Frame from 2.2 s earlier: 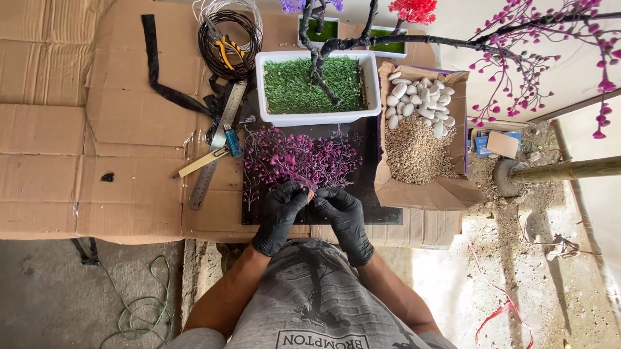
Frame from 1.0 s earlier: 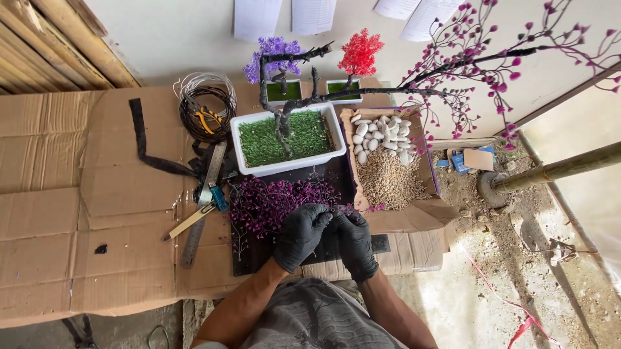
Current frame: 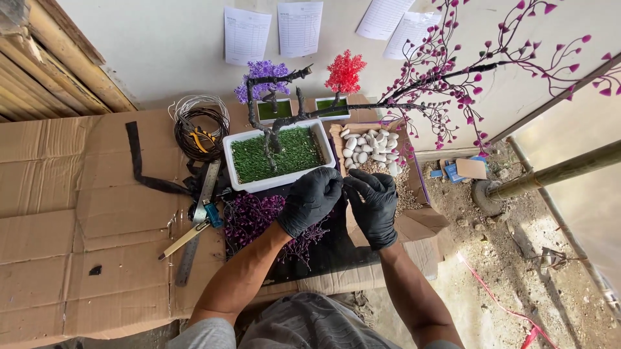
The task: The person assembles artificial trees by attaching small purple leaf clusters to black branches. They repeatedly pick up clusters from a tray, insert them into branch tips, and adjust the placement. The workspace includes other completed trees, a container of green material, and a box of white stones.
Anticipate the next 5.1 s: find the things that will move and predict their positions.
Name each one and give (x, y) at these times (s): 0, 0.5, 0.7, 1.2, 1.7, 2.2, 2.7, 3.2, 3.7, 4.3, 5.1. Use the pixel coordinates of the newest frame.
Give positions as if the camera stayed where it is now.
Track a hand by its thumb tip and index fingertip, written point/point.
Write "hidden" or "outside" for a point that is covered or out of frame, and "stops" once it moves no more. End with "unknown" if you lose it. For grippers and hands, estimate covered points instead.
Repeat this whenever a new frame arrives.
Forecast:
purple leaf sprig: (387, 176) (402, 152) (403, 146) (404, 145) (401, 140) (405, 141) (405, 140) (403, 140) (396, 140) (401, 137) (402, 137)
left hand: (340, 183)/(343, 180) (362, 127)/(370, 96) (367, 119)/(375, 88) (366, 112)/(371, 104) (365, 111)/(365, 104) (363, 110)/(364, 104) (363, 110)/(364, 105) (360, 113)/(363, 104) (359, 112)/(365, 103) stops
right hand: (345, 182)/(345, 177) (372, 133)/(378, 131) (373, 125)/(380, 126) (379, 116)/(383, 122) (375, 111)/(382, 115) (375, 110)/(382, 114) (376, 112)/(383, 114) (374, 110)/(382, 116) (375, 110)/(379, 112) (375, 109)/(373, 109) (374, 110)/(371, 109)

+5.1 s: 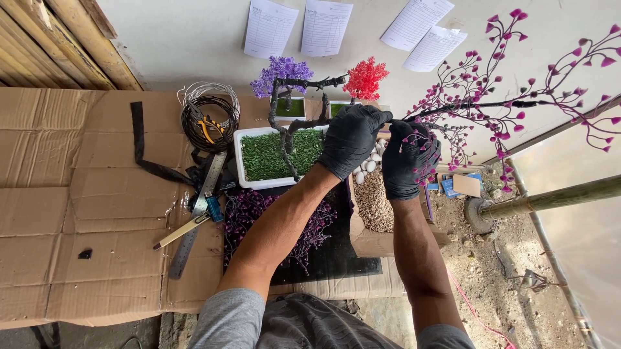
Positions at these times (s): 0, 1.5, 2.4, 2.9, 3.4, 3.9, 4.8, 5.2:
purple leaf sprig: (422, 155) (404, 154) stops
left hand: (380, 124)/(391, 115) (381, 131)/(388, 113) (240, 267)/(228, 250) (245, 263)/(231, 244) (244, 260)/(230, 238) stops
right hand: (398, 125)/(395, 123) (377, 180)/(405, 169) (328, 268)/(337, 266) (331, 265)/(338, 261) (330, 265)/(336, 254) (328, 263)/(334, 251) stops

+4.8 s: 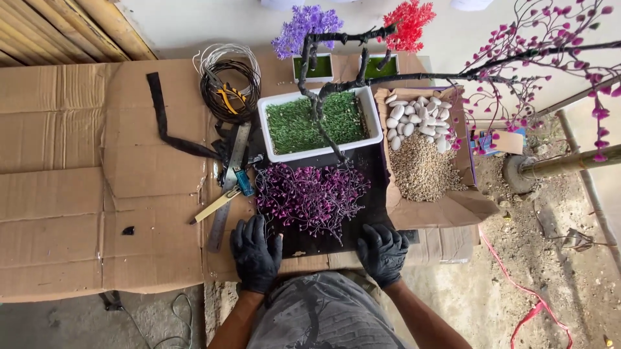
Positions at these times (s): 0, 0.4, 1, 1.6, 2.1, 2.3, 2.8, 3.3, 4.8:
purple leaf sprig: hidden hidden hidden hidden hidden hidden hidden (353, 195) (379, 196)
purple leaf sprig: hidden hidden hidden hidden hidden hidden hidden (311, 195) (298, 190)
left hand: (278, 236)/(260, 217) (279, 237)/(263, 218) (303, 226)/(298, 215) (316, 216)/(315, 206) (333, 230)/(325, 213) (343, 226)/(333, 209) (344, 220)/(344, 214) (319, 219)/(326, 216) (312, 215)/(318, 207)
right hand: (360, 239)/(365, 227) (361, 239)/(368, 226) (321, 239)/(335, 212) (349, 205)/(352, 200) (365, 210)/(372, 202) (379, 204)/(383, 200) (374, 207)/(377, 190) (339, 212)/(339, 206) (373, 207)/(379, 208)

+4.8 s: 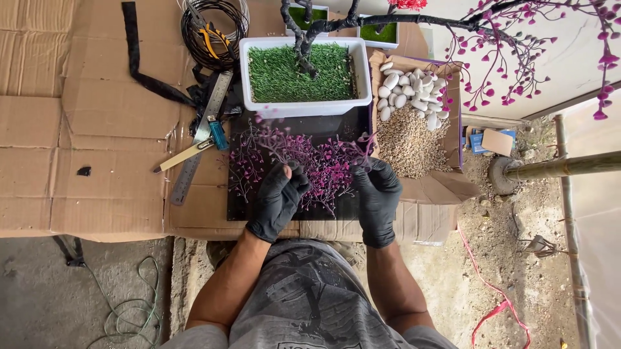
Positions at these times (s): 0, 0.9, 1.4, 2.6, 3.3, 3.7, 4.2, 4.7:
purple leaf sprig: (359, 151) (346, 161) (338, 155) (356, 160) (358, 158) (356, 158) (356, 157) (344, 169)
purple leaf sprig: (276, 143) (298, 159) (297, 157) (283, 156) (292, 148) (291, 152) (291, 152) hidden
left hand: (287, 170)/(295, 164) (303, 193)/(306, 187) (308, 184)/(306, 179) (301, 183)/(296, 176) (292, 176)/(288, 169) (297, 181)/(295, 175) (304, 191)/(297, 168) (316, 193)/(312, 186)
right hand: (351, 162)/(357, 164) (339, 176)/(338, 174) (322, 181)/(326, 175) (334, 169)/(335, 176) (336, 171)/(338, 174) (334, 169)/(336, 173) (331, 169)/(333, 172) (316, 183)/(322, 180)

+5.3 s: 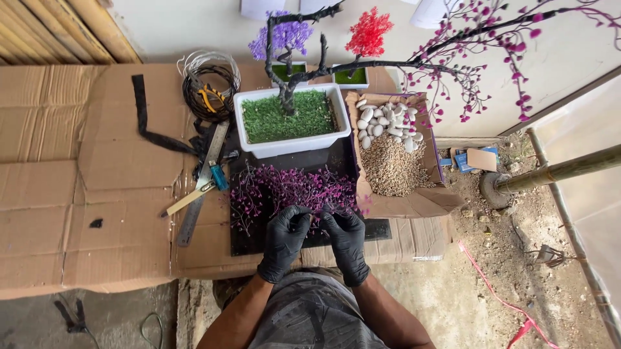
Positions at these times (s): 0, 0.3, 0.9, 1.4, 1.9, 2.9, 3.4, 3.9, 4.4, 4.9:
purple leaf sprig: (345, 202) (338, 200) (355, 199) (368, 186) (376, 173) (375, 178) (367, 177) (361, 163) (374, 167) (338, 133)
left hand: (311, 215)/(312, 211) (314, 186)/(316, 180) (353, 172)/(356, 169) (375, 162)/(378, 158) (382, 104)/(386, 78) (383, 81)/(389, 64) (361, 79)/(365, 64) (357, 108)/(359, 96) (350, 138)/(353, 132) (329, 124)/(331, 122)
right hand: (317, 211)/(322, 207) (319, 227)/(320, 226) (355, 180)/(361, 173) (367, 168)/(375, 164) (387, 159)/(389, 157) (387, 162)/(389, 159) (378, 162)/(380, 158) (370, 139)/(370, 141) (356, 135)/(355, 139) (350, 146)/(345, 140)

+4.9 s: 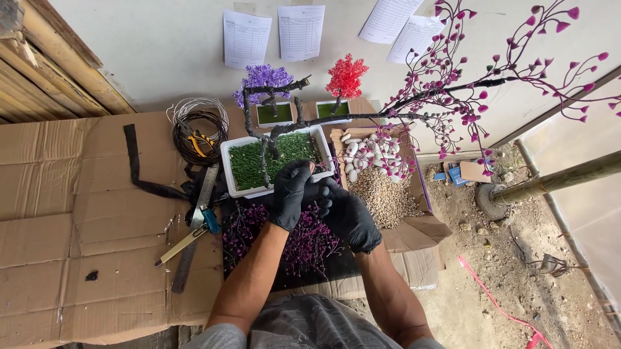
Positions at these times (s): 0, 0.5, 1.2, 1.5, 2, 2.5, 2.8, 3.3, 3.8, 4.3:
purple leaf sprig: (319, 174) (333, 151) (368, 100) (369, 87) (362, 81) (360, 76) (360, 77) (361, 81) (360, 77) (365, 89)
left hand: (311, 165)/(312, 163) (322, 159)/(320, 158) (326, 134)/(327, 134) (322, 122)/(332, 125) (320, 119)/(330, 125) stops
right hand: (331, 187)/(326, 182) (319, 160)/(319, 161) (338, 120)/(338, 125) (333, 110)/(333, 112) (331, 115)/(331, 114) (327, 117)/(329, 116) (329, 118)/(329, 116) (329, 117)/(329, 117) (327, 118)/(329, 116) (332, 121)/(331, 119)

